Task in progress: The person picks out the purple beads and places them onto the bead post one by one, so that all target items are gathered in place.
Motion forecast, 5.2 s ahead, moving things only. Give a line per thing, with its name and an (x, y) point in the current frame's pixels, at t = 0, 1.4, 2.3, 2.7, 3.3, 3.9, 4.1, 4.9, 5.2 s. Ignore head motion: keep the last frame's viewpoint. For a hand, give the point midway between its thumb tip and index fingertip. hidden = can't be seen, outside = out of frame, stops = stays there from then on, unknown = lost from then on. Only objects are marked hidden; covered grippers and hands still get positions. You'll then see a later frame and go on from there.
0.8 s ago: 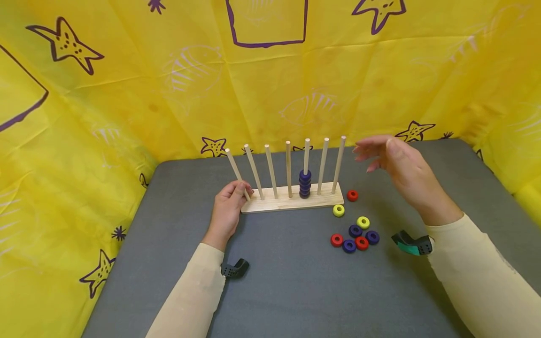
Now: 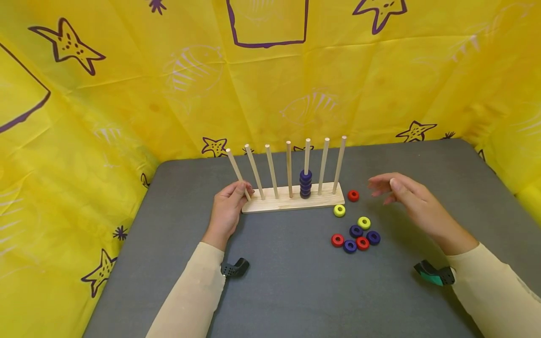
purple bead: (374, 238) (374, 238) (371, 231) (372, 227) (375, 223) (376, 220) (375, 220) (364, 207) (360, 200)
right hand: (380, 182) (372, 237) (367, 234) (368, 230) (370, 227) (371, 225) (370, 224) (360, 213) (355, 206)

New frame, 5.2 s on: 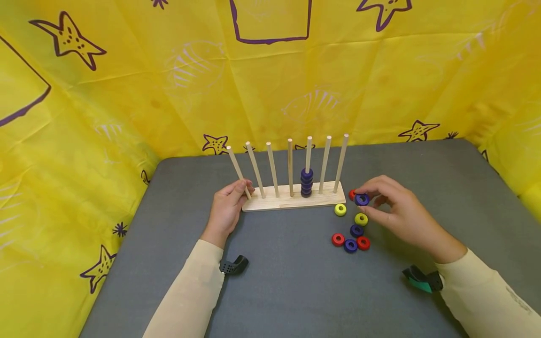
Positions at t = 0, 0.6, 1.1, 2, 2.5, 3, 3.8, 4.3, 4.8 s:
purple bead: (362, 199) (353, 185) (345, 175) (327, 152) (318, 142) (311, 140) (310, 137) (309, 144) (307, 167)
right hand: (357, 205) (349, 191) (340, 180) (322, 156) (312, 145) (306, 142) stops

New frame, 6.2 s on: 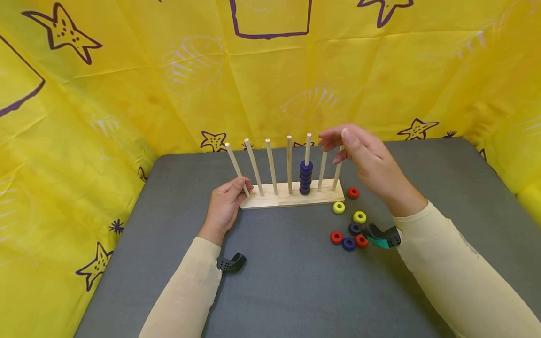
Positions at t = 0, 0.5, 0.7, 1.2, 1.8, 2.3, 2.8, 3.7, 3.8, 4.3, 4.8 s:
purple bead: (354, 229) (354, 229) (354, 229) (354, 229) (354, 229) (354, 229) (356, 227) (360, 220) stops
yellow bead: (359, 217) (359, 217) (359, 217) (359, 217) (359, 217) (352, 214) (346, 212) stops
right hand: (328, 135) (341, 150) (345, 158) (356, 175) (371, 194) (363, 205) (353, 224) stops

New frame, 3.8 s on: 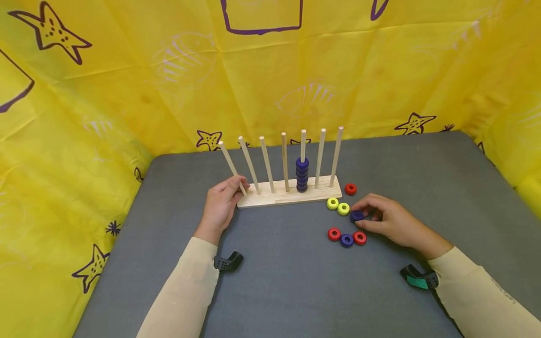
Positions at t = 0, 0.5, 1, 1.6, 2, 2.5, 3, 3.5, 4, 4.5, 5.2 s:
purple bead: (357, 216) (357, 214) (357, 213) (358, 208) (358, 203) (349, 195) (342, 180) (333, 165) (324, 150) (314, 140) (304, 133)
right hand: (353, 220) (352, 218) (353, 217) (353, 212) (353, 208) (345, 201) (339, 185) (329, 169) (320, 154) (310, 143) (298, 136)

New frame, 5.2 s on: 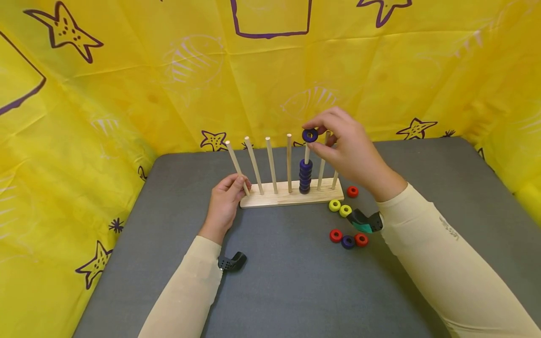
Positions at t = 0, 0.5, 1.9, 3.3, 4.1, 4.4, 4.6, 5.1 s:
purple bead: (310, 135) (310, 132) (307, 157) stops
right hand: (304, 137) (304, 133) (304, 136) (312, 134) (341, 144) (347, 158) (347, 171) (352, 198)

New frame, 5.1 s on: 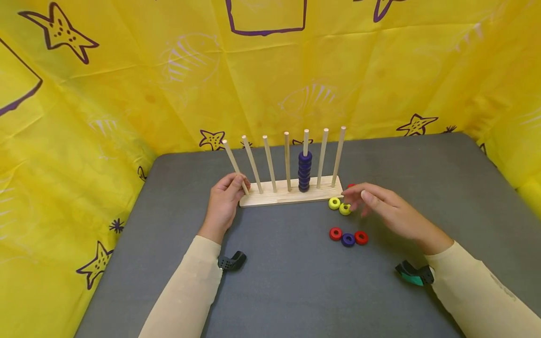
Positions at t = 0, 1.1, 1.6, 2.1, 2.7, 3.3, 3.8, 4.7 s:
purple bead: (348, 239) (348, 239) (348, 239) (348, 239) (348, 240) (348, 237) (348, 235) (350, 228)
red bead: (361, 238) (351, 228) (340, 222) stops
right hand: (351, 196) (359, 220) (352, 230) (348, 234) (343, 241) (343, 242) (343, 239) (344, 232)

